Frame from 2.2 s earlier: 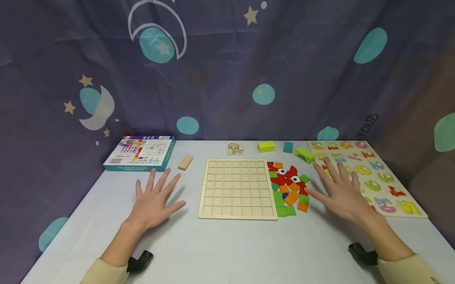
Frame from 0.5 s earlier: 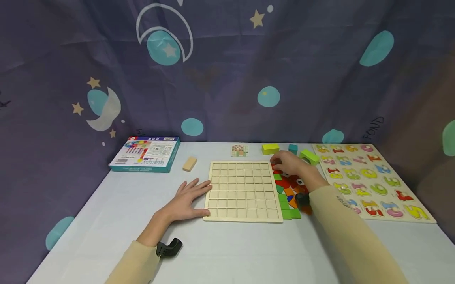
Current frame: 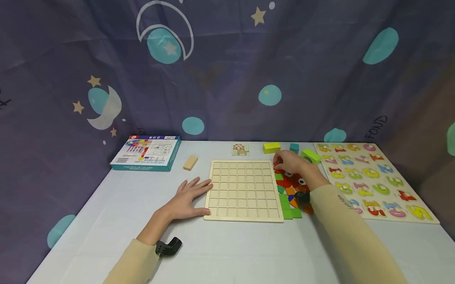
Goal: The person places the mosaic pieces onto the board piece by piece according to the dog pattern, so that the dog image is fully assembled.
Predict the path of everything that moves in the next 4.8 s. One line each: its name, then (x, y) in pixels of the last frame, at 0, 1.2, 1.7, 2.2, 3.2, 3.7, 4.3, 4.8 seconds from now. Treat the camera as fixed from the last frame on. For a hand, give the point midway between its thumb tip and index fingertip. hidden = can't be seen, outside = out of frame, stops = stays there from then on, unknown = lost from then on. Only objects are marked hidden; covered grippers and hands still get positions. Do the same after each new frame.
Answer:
red rounded mosaic piece: (276, 165) (245, 160) (231, 162) (225, 165) stops
right hand: (281, 166) (252, 159) (238, 160) (231, 163) (230, 165) (234, 162) (267, 158) (287, 166)

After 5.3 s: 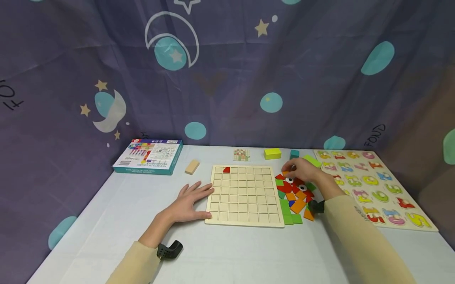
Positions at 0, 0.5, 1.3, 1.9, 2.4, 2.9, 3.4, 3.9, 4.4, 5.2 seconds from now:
orange square mosaic piece: (285, 173) (281, 169) (244, 167) (234, 169) stops
red rounded mosaic piece: (279, 177) (279, 177) (279, 177) (279, 177) (279, 177) (279, 177) (278, 176) (276, 171) (263, 167) (244, 169)
right hand: (290, 174) (286, 167) (250, 165) (240, 168) (249, 164) (276, 167) (283, 175) (281, 172) (268, 165) (249, 167)

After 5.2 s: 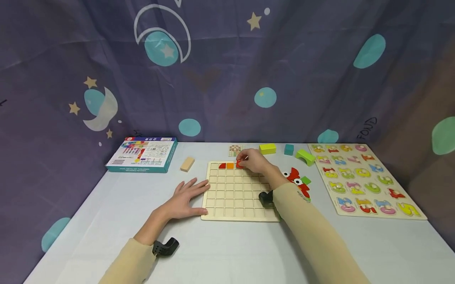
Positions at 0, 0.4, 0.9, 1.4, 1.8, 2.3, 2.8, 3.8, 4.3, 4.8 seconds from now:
red rounded mosaic piece: (294, 172) (294, 172) (294, 172) (294, 172) (294, 172) (294, 172) (295, 167) (255, 166) (237, 166) (229, 167)
right hand: (244, 163) (241, 164) (245, 164) (277, 165) (297, 169) (299, 170) (299, 169) (257, 167) (244, 168) (234, 168)

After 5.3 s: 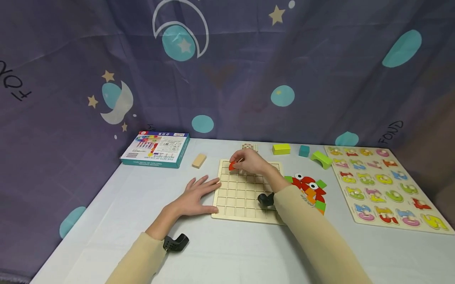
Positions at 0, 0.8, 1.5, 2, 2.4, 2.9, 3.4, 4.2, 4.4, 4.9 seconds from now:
red rounded mosaic piece: (296, 181) (296, 181) (296, 181) (296, 181) (296, 181) (296, 179) (279, 174) (250, 177) (244, 177) (230, 177)
right hand: (238, 166) (231, 170) (253, 164) (295, 173) (299, 181) (300, 179) (281, 175) (255, 177) (249, 177) (235, 177)

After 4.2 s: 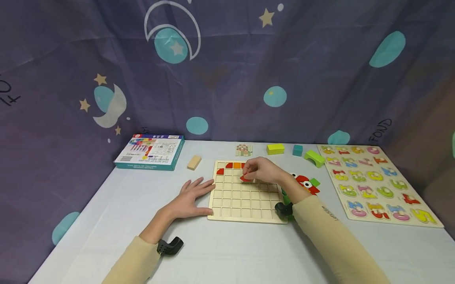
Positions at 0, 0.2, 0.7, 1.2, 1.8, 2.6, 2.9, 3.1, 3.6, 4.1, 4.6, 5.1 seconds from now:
red rounded mosaic piece: (245, 177) (239, 177) (225, 178) (220, 178) (219, 177) (218, 177) (218, 177) (219, 177) (258, 169) (286, 168) stops
right hand: (250, 177) (243, 177) (230, 177) (225, 178) (225, 180) (224, 179) (224, 179) (225, 178) (262, 168) (289, 167) (289, 171) (290, 178)

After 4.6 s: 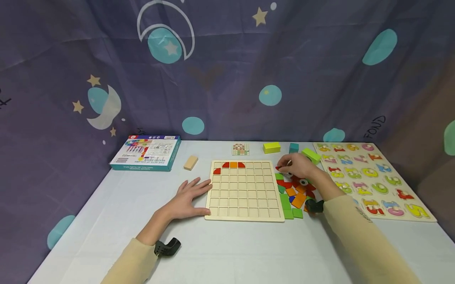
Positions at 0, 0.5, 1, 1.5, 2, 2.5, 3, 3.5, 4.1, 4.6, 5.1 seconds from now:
green square mosaic piece: (279, 177) (279, 176) (267, 169) (230, 173) (217, 177) stops
right hand: (285, 169) (286, 176) (273, 168) (235, 171) (223, 176) (223, 178) (222, 179) (236, 171) (285, 165) (287, 169) (277, 165)

